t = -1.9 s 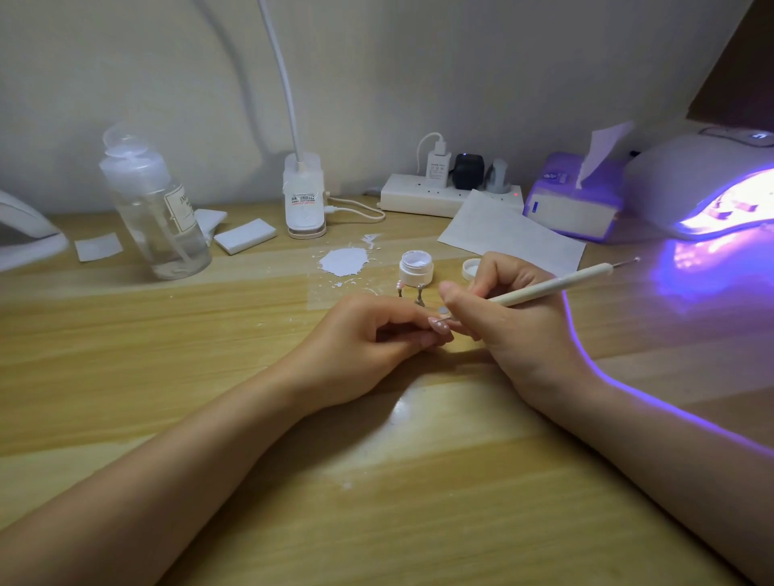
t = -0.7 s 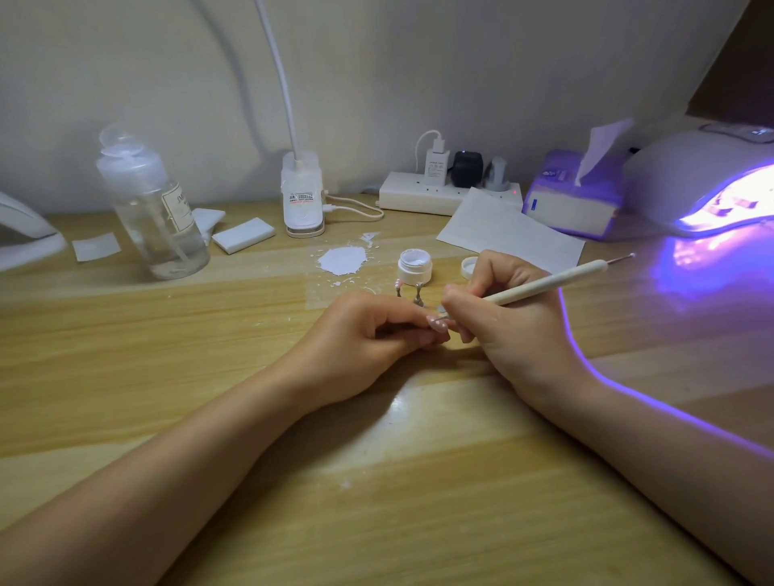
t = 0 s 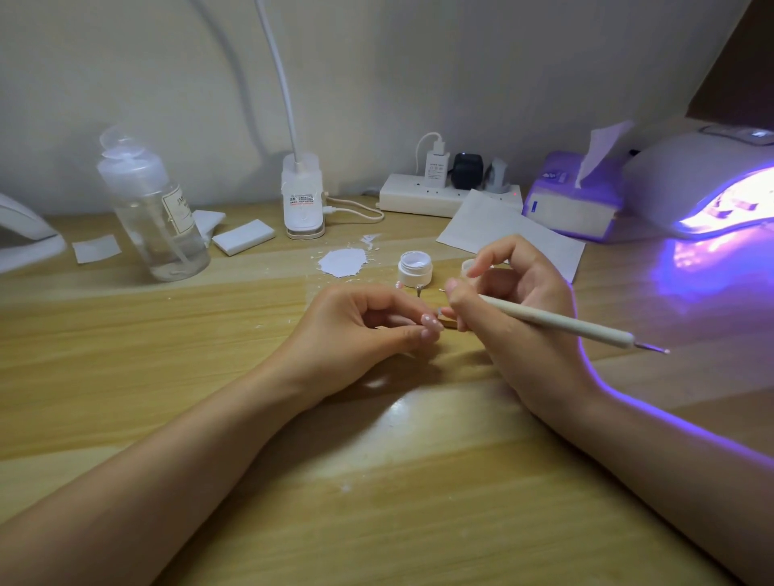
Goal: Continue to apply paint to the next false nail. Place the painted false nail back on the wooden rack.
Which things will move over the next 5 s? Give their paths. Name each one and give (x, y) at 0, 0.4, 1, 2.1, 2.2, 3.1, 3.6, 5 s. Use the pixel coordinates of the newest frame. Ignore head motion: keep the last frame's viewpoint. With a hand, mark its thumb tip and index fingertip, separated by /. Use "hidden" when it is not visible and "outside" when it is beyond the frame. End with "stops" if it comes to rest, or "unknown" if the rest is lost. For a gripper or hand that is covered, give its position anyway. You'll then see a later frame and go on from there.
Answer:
white dotting pen: (556, 321) (551, 305) (545, 298) (544, 297) (544, 297) (547, 299) (547, 298) (506, 346)
wooden nail rack: (444, 320) (444, 320) (444, 320) (444, 320) (444, 320) (444, 320) (444, 320) (435, 334)
left hand: (438, 338)/(444, 329) (438, 337)/(436, 331) (434, 338)/(430, 333) (435, 342)/(433, 336) (434, 343)/(432, 335) (440, 343)/(435, 335) (441, 342)/(436, 334) (428, 320)/(437, 253)
right hand: (443, 278)/(470, 277) (437, 293)/(478, 309) (435, 309)/(471, 315) (439, 308)/(475, 311) (441, 308)/(477, 312) (437, 306)/(476, 315) (436, 305)/(474, 314) (427, 343)/(469, 308)

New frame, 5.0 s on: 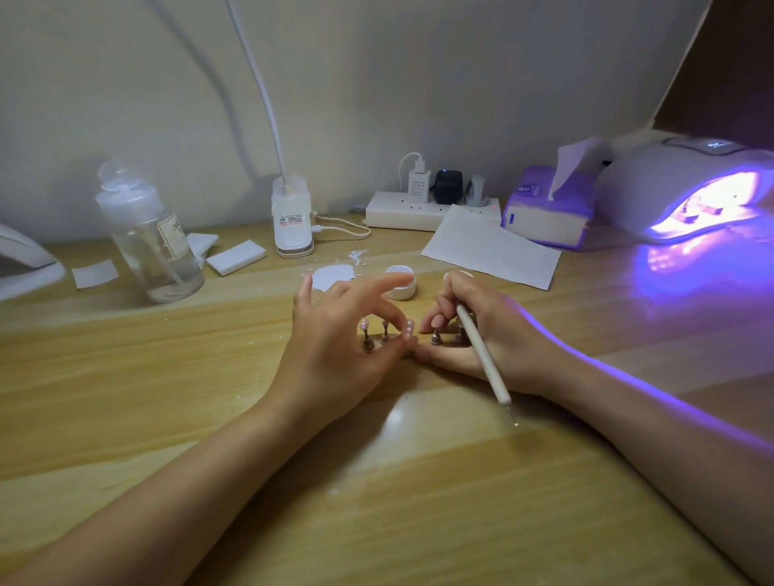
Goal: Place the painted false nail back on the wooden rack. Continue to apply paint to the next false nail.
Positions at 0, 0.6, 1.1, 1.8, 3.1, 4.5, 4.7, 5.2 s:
white dotting pen: (481, 352) (481, 353) (479, 350) (571, 281) (545, 187) (463, 203) (496, 212) (527, 294)
pink false nail on metal stand: (437, 325) (437, 325) (430, 326) (419, 329) (429, 341) (430, 347) (430, 348) (424, 344)
left hand: (409, 330)/(413, 268) (421, 335)/(420, 274) (435, 337)/(432, 320) (428, 332)/(434, 331) (437, 351)/(439, 354) (438, 350)/(439, 361) (439, 353)/(445, 358) (429, 350)/(443, 350)
right hand: (410, 351)/(446, 318) (408, 353)/(442, 319) (427, 350)/(449, 313) (504, 246)/(511, 244) (474, 164)/(518, 184) (405, 212)/(425, 219) (420, 191)/(428, 214) (426, 272)/(462, 305)

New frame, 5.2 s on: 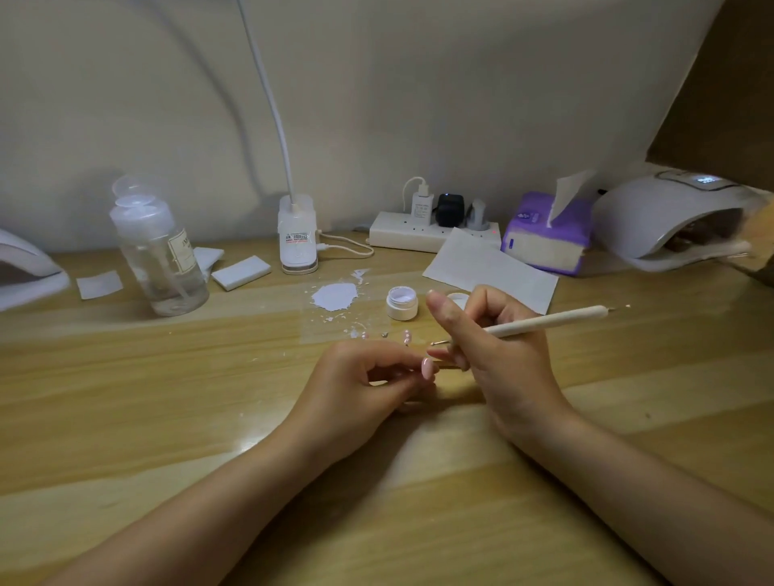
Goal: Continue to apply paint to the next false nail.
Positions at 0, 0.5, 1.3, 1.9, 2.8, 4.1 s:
right hand: (433, 300)/(466, 332) (431, 329)/(466, 344) (428, 333)/(462, 349) (429, 332)/(464, 348) (427, 333)/(460, 350) (437, 321)/(470, 345)

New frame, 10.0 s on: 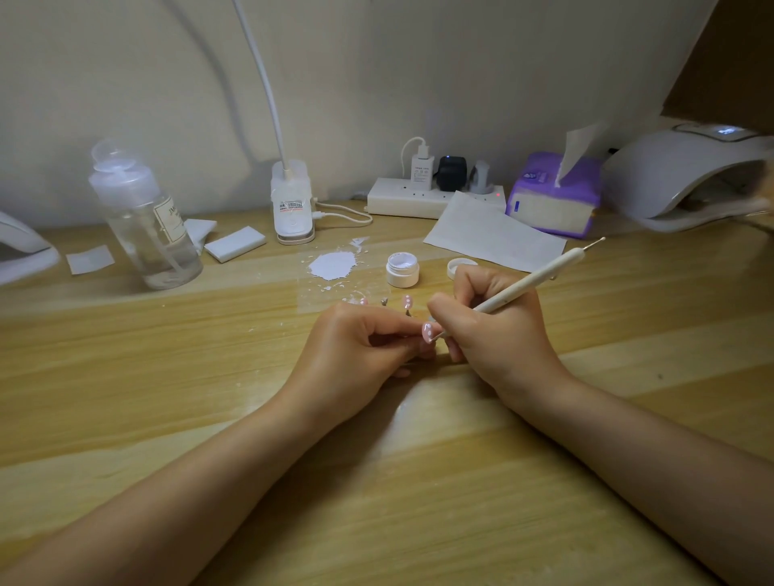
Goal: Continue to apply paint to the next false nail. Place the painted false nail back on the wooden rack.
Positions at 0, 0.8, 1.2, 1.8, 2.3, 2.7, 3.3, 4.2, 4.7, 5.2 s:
white dotting pen: (521, 286) (522, 287) (523, 286) (521, 286) (522, 285) (521, 285) (560, 290) (583, 274) stops
pink false nail on metal stand: (428, 331) (429, 331) (429, 331) (429, 330) (428, 330) (429, 332) (435, 329) (444, 293) (436, 299) (435, 300)
left hand: (433, 340)/(451, 334) (432, 341)/(451, 331) (432, 339)/(453, 331) (430, 340)/(452, 332) (434, 338)/(450, 329) (433, 340)/(452, 333) (438, 337)/(451, 329) (450, 306)/(452, 267) (475, 320)/(465, 276) (475, 315)/(467, 304)
right hand: (424, 301)/(463, 322) (425, 301)/(463, 323) (425, 300)/(464, 322) (425, 303)/(465, 324) (424, 299)/(462, 321) (425, 299)/(463, 322) (449, 265)/(492, 302) (500, 235)/(515, 271) (502, 238)/(519, 270) (501, 241)/(516, 270)

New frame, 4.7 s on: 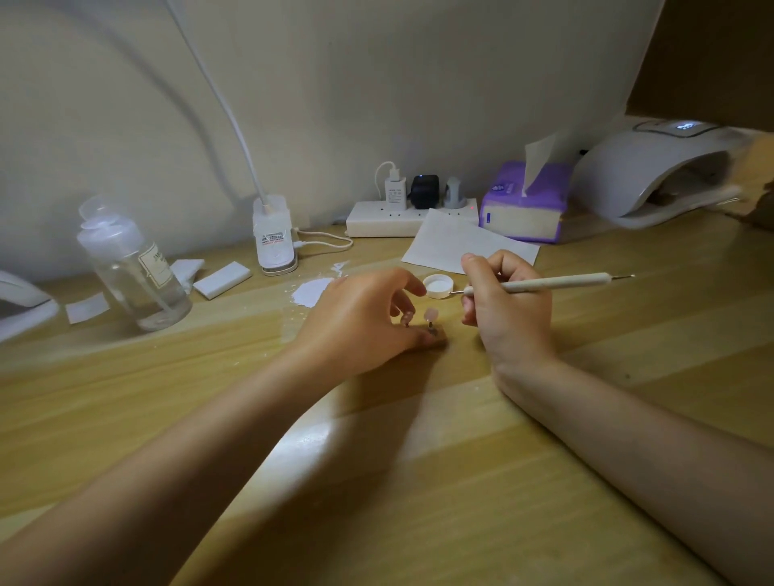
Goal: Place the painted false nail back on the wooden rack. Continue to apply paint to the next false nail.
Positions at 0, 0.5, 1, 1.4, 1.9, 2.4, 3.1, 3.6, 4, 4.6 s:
white dotting pen: (543, 284) (543, 283) (546, 284) (530, 286) (458, 220) (403, 229) (404, 229) (475, 221) (500, 297) (502, 303)
pink false nail on metal stand: (431, 317) (433, 318) (435, 320) (420, 362) (416, 355) (414, 353) stops
left hand: (444, 336)/(433, 294) (447, 330)/(435, 321) (436, 321)/(440, 323) (428, 372)/(433, 369) (419, 364)/(430, 355) (418, 356)/(426, 356) (413, 355)/(424, 352) (417, 355)/(424, 353) (414, 353)/(425, 347) (414, 361)/(427, 344)
right hand: (463, 255)/(479, 285) (462, 258)/(476, 285) (467, 258)/(485, 288) (437, 251)/(466, 288) (377, 223)/(412, 243) (370, 261)/(384, 262) (370, 258)/(385, 261) (400, 189)/(408, 225) (398, 272)/(438, 315) (413, 309)/(445, 326)

